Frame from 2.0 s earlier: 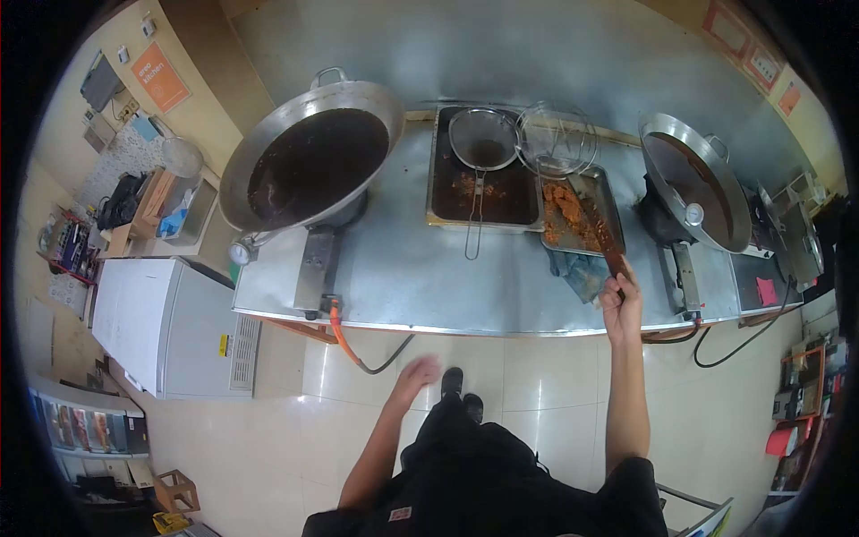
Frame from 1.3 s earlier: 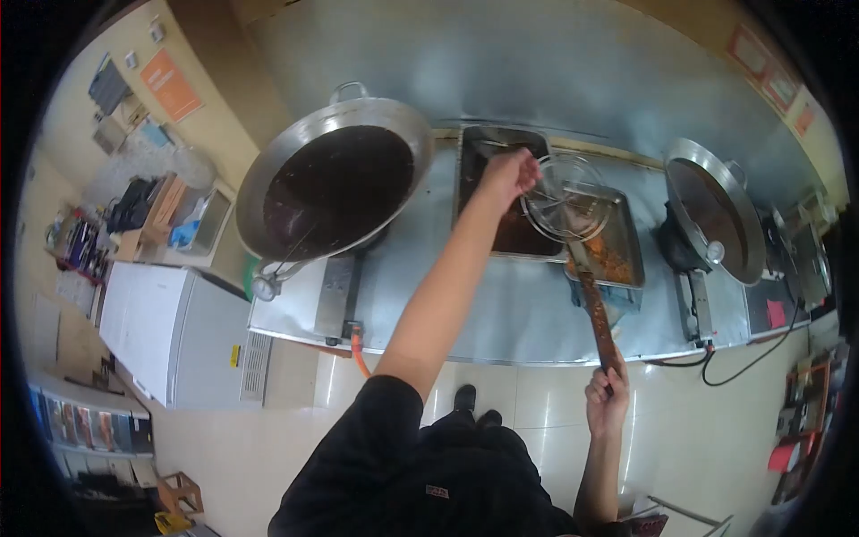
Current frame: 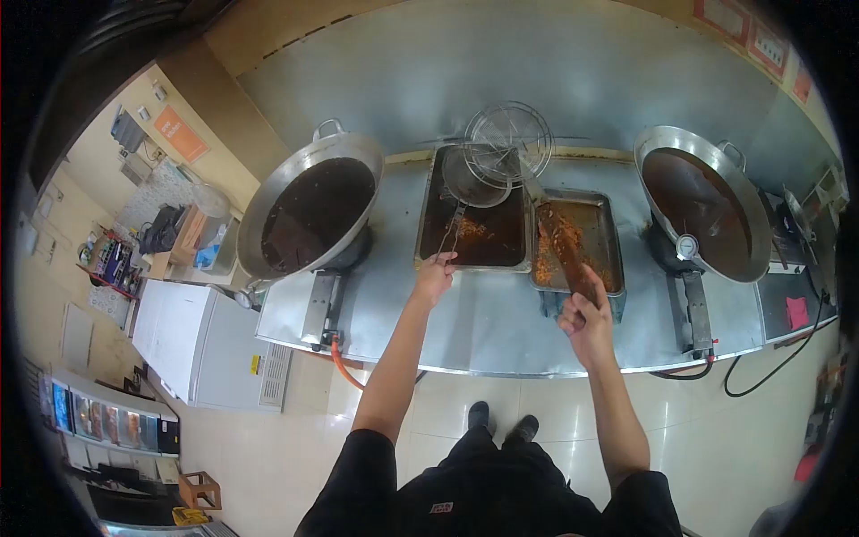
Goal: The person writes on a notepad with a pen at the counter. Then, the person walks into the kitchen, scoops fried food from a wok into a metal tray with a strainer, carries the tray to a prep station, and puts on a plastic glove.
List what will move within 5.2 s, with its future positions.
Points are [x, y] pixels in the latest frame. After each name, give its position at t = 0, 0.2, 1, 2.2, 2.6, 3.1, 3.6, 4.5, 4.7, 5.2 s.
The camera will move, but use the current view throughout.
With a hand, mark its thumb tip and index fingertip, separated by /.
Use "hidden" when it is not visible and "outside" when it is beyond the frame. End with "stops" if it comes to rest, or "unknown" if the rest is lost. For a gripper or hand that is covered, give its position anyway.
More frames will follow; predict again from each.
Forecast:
wire skimmer with wooden handle: [532, 185] [533, 177] [508, 192] [493, 208] [502, 208] [494, 209] [489, 215] stops
fine mesh strainer with wire handle: [474, 179] [463, 167] [460, 163] [464, 151] [462, 155] [476, 143] [484, 160] [474, 163] stops
metal tray of fried chicken: [577, 242] [577, 242] [577, 242] [577, 242] [577, 242] [577, 242] [577, 242] [577, 242] [577, 243] [604, 324]
left hand: [447, 255]/[456, 254] [433, 244]/[437, 243] [416, 234]/[419, 230] [423, 192]/[420, 190] [400, 179]/[402, 175] [420, 198]/[420, 195] [450, 267]/[446, 251] [396, 413]/[400, 407] [382, 415]/[385, 409] [412, 407]/[418, 404]
right hand: [576, 298]/[584, 268] [569, 275]/[578, 244] [519, 238]/[531, 235] [501, 283]/[512, 283] [517, 282]/[528, 283] [496, 277]/[508, 276] [480, 285]/[484, 276] [563, 295]/[561, 293] [565, 285]/[567, 283] [595, 388]/[600, 383]

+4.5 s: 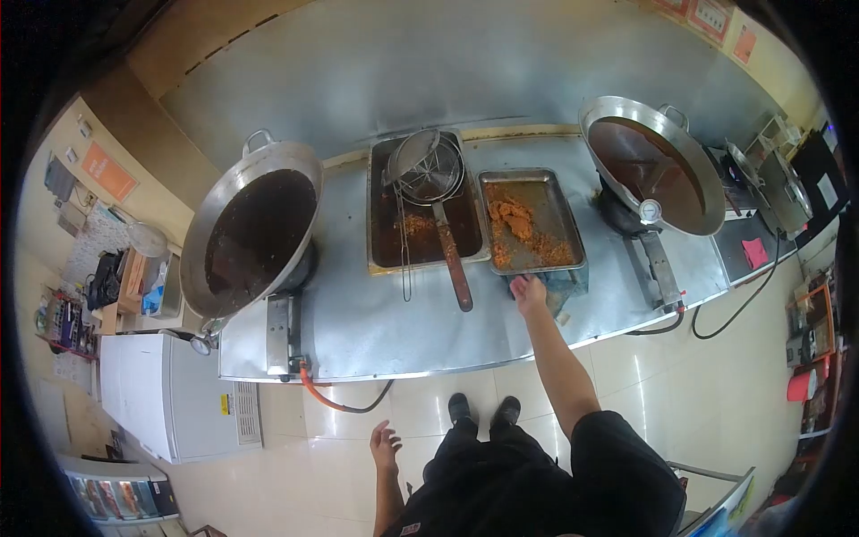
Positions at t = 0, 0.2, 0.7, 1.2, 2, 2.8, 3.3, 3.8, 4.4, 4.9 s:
metal tray of fried chicken: [530, 220] [530, 221] [575, 297] [674, 410] [758, 444] [781, 457] [781, 480] hidden hidden hidden
left hand: [387, 429]/[388, 422] [373, 435]/[373, 427] [400, 419]/[405, 414] [529, 432]/[527, 431] [735, 372]/[731, 373] [779, 378]/[777, 376] [782, 415]/[781, 415] [785, 432]/[784, 432] unknown
right hand: [527, 276]/[525, 274] [528, 265]/[528, 263] [580, 360]/[583, 355] [656, 467]/[659, 462] [740, 467]/[741, 468] [776, 460]/[775, 462] [777, 482]/[777, 483] unknown

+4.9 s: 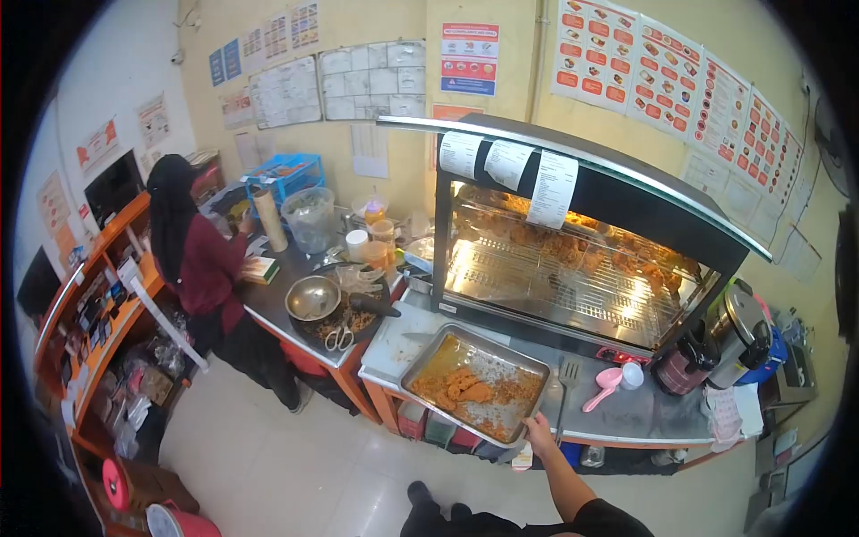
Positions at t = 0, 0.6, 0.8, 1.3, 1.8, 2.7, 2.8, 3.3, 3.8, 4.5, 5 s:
metal tray of fried chicken: [475, 383] [478, 365] stops
left hand: [353, 536]/[355, 533] [339, 468]/[343, 465] [361, 447]/[367, 443] [450, 444]/[452, 454] [457, 450]/[454, 444] [450, 441]/[448, 439] [451, 445]/[448, 443] [453, 438]/[449, 440] [452, 438]/[452, 436] [438, 429]/[429, 435] [397, 357]/[398, 356]
right hand: [524, 419]/[523, 412] [537, 396]/[536, 395] [526, 391]/[523, 388] [394, 476]/[383, 478] [402, 457]/[397, 458] [397, 447]/[394, 449] [398, 448]/[394, 449] [399, 447]/[395, 449] [400, 448]/[396, 450] [412, 459]/[407, 460] [542, 406]/[538, 405]

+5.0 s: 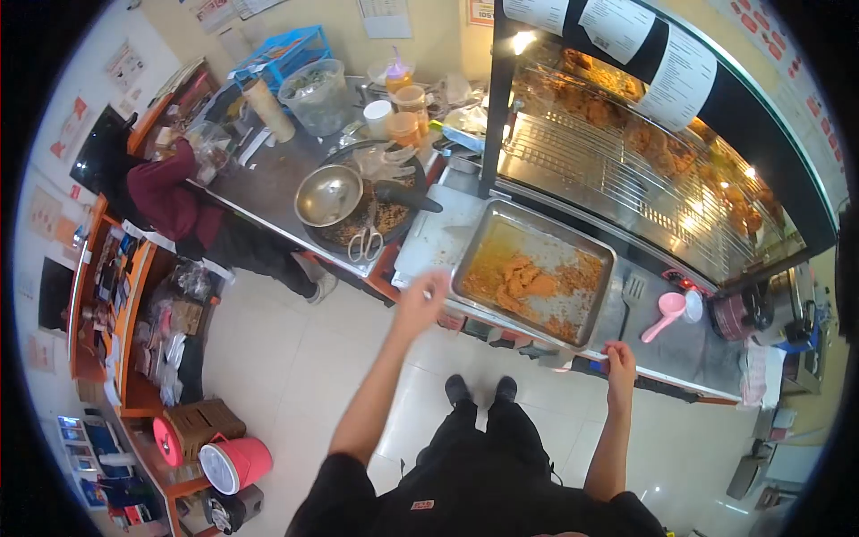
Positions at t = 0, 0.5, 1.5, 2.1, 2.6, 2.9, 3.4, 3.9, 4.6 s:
clear plastic glove: hidden hidden hidden [491, 183] [543, 230] [567, 242] [640, 320] [611, 362] [577, 374]
left hand: [443, 283]/[444, 280] [387, 153]/[380, 150] [478, 209]/[483, 207] [471, 151]/[469, 149] [525, 198]/[526, 192] [590, 281]/[591, 264] [672, 337]/[671, 329] [656, 383]/[652, 376] [585, 455]/[582, 447]
right hand: [612, 348]/[608, 345] [638, 407]/[635, 406] [585, 338]/[586, 337] [593, 340]/[593, 342] [588, 265]/[589, 258] [603, 289]/[600, 288] [684, 360]/[687, 358] [633, 417]/[635, 404] [599, 422]/[598, 399]

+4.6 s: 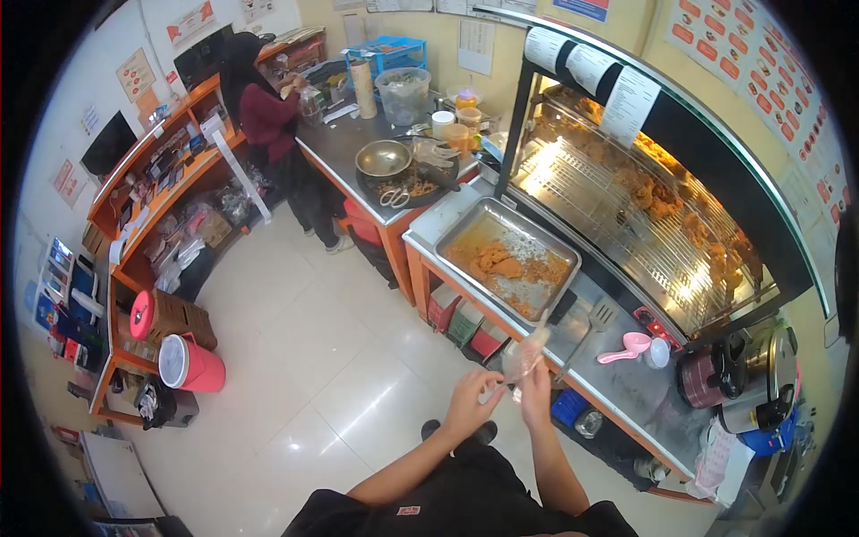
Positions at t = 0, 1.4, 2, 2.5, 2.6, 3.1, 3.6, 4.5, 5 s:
clear plastic glove: [523, 356] [432, 146] stops
clear plastic glove: hidden hidden [514, 106] [468, 142] [457, 157] [552, 225] [547, 280] [503, 304] [479, 352]
clear plastic glove: hidden hidden hidden hidden hidden [485, 113] [503, 102] hidden hidden
left hand: [500, 392]/[500, 381] [373, 169]/[375, 169] [502, 100]/[501, 98] [450, 165]/[447, 171] [446, 167]/[441, 174] [473, 94]/[469, 101] [466, 98]/[470, 97] [471, 288]/[469, 293] [452, 343]/[456, 340]
right hand: [523, 366]/[528, 349] [428, 128]/[427, 126] [510, 229]/[511, 225] [458, 160]/[462, 155] [450, 162]/[452, 160] [555, 240]/[560, 240] [533, 283]/[552, 281] [527, 331]/[534, 328] [514, 367]/[531, 359]

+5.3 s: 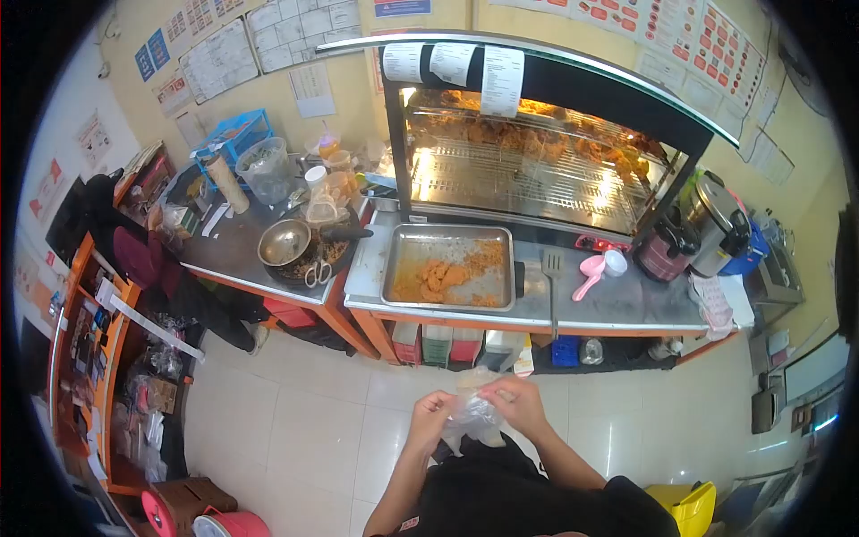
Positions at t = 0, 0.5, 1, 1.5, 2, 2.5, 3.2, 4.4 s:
clear plastic glove: [475, 409] [543, 375] [566, 363] [541, 294] [495, 240] [431, 342] [478, 408] [486, 385]
clear plastic glove: hidden [454, 395] [357, 264] [380, 147] hidden hidden hidden hidden
left hand: [455, 404]/[458, 401] [412, 384]/[415, 383] [338, 261]/[335, 261] [378, 134]/[376, 134] [415, 196]/[421, 197] [414, 335]/[414, 338] [449, 391]/[451, 388] [456, 399]/[461, 405]
right hand: [484, 398]/[485, 391] [574, 361]/[570, 370] [565, 347]/[562, 351] [557, 281]/[556, 278] [502, 232]/[509, 232] [440, 319]/[441, 315] [483, 373]/[486, 377] [513, 343]/[524, 344]

